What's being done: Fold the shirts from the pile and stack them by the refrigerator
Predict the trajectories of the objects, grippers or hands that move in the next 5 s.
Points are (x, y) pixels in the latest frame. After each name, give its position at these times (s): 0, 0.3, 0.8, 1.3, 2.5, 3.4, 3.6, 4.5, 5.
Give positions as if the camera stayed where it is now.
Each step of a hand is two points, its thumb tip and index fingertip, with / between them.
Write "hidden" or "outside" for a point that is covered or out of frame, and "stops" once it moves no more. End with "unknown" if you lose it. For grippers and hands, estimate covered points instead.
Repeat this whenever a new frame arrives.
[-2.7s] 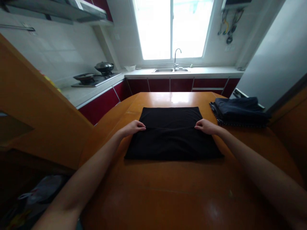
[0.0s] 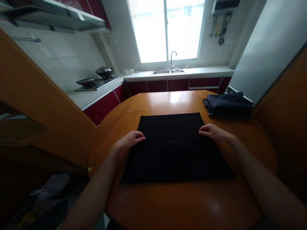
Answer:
left hand: (147, 139)/(145, 141) (147, 142)/(145, 143) (146, 138)/(144, 138) (155, 145)/(157, 135) (175, 155)/(176, 142) (140, 189)/(138, 166) (134, 164)/(136, 147) (142, 118)/(142, 115) (143, 119)/(144, 116)
right hand: (198, 134)/(199, 136) (200, 139)/(202, 140) (201, 134)/(203, 136) (198, 132)/(196, 130) (198, 166)/(190, 153) (208, 169)/(206, 154) (208, 159)/(205, 146) (202, 113)/(202, 113) (199, 116)/(199, 111)

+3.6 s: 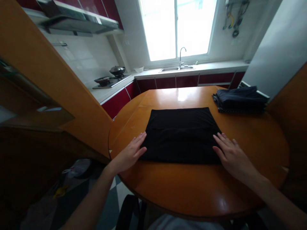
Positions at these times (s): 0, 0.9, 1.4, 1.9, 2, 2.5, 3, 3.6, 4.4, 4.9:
left hand: (147, 147)/(147, 134) (152, 111)/(151, 108) (153, 112)/(154, 109) (153, 112)/(154, 111) (153, 111)/(154, 110) (151, 109)/(149, 106) (152, 111)/(152, 108) (152, 111)/(153, 109) stops
right hand: (214, 147)/(212, 136) (210, 107)/(211, 107) (207, 110)/(207, 105) (207, 108)/(205, 108) (207, 107)/(206, 108) (208, 106)/(210, 100) (207, 106)/(208, 107) stops

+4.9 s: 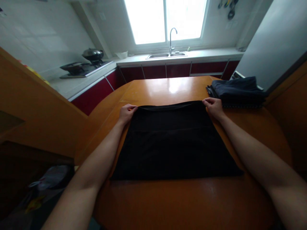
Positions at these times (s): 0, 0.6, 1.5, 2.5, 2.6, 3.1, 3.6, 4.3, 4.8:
black shirt: (173, 140) (173, 140) (174, 152) (174, 158) (174, 158) (175, 158) (175, 158) (174, 154) (174, 148)
left hand: (137, 107)/(137, 107) (135, 106)/(135, 106) (117, 139)/(119, 136) (109, 179)/(113, 176) (109, 179)/(113, 177) (111, 183)/(114, 180) (115, 178)/(120, 175) (162, 140)/(165, 130) (173, 143)/(171, 130)
right hand: (202, 101)/(202, 102) (203, 100)/(204, 102) (228, 134)/(226, 134) (243, 168)/(238, 167) (244, 169)/(238, 169) (244, 174)/(238, 173) (233, 168)/(228, 169) (190, 138)/(183, 130) (191, 137)/(195, 125)

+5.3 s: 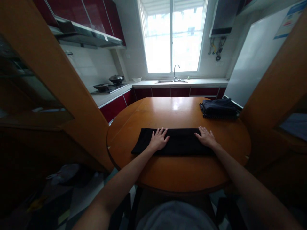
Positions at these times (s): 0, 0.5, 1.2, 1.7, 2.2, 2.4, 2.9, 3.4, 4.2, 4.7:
right hand: (195, 133)/(199, 127) (191, 127)/(193, 122) (170, 137)/(171, 129) (170, 137)/(171, 129) (170, 137)/(171, 130) (170, 137)/(171, 129) (171, 137)/(171, 129) (179, 132)/(183, 128) (192, 131)/(194, 125) (177, 148)/(176, 136)

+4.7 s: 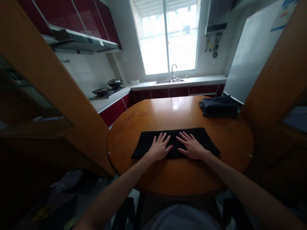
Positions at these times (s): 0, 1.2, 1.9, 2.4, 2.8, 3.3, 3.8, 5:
black shirt: (175, 144) (172, 143) (174, 142) (174, 141) (172, 140) (167, 142) (158, 144) (156, 145)
left hand: (173, 145)/(171, 136) (184, 140)/(181, 130) (178, 137)/(176, 129) (177, 137)/(177, 128) (174, 137)/(173, 129) (168, 128)/(169, 123) (145, 134)/(143, 126) (145, 143)/(145, 133)
right hand: (178, 149)/(176, 137) (203, 135)/(209, 135) (203, 131)/(201, 129) (195, 121)/(195, 121) (192, 118)/(194, 120) (173, 117)/(175, 117) (144, 143)/(143, 138) (165, 128)/(166, 130)

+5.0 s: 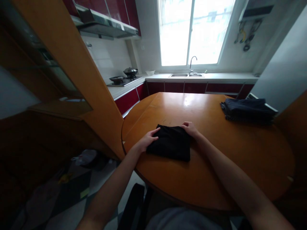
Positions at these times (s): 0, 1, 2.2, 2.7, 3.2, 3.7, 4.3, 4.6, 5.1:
left hand: (160, 138)/(160, 127) (175, 134)/(175, 127) (176, 134)/(177, 126) (181, 155)/(186, 143) (172, 135)/(176, 129) (161, 124)/(160, 127) (181, 138)/(182, 129) (177, 137)/(180, 129) (176, 132)/(177, 126)
right hand: (181, 126)/(181, 128) (184, 125)/(185, 128) (188, 158)/(180, 143) (183, 133)/(181, 125) (191, 125)/(188, 123) (180, 133)/(178, 128) (184, 132)/(181, 126) (180, 138)/(177, 128) (193, 138)/(192, 133)

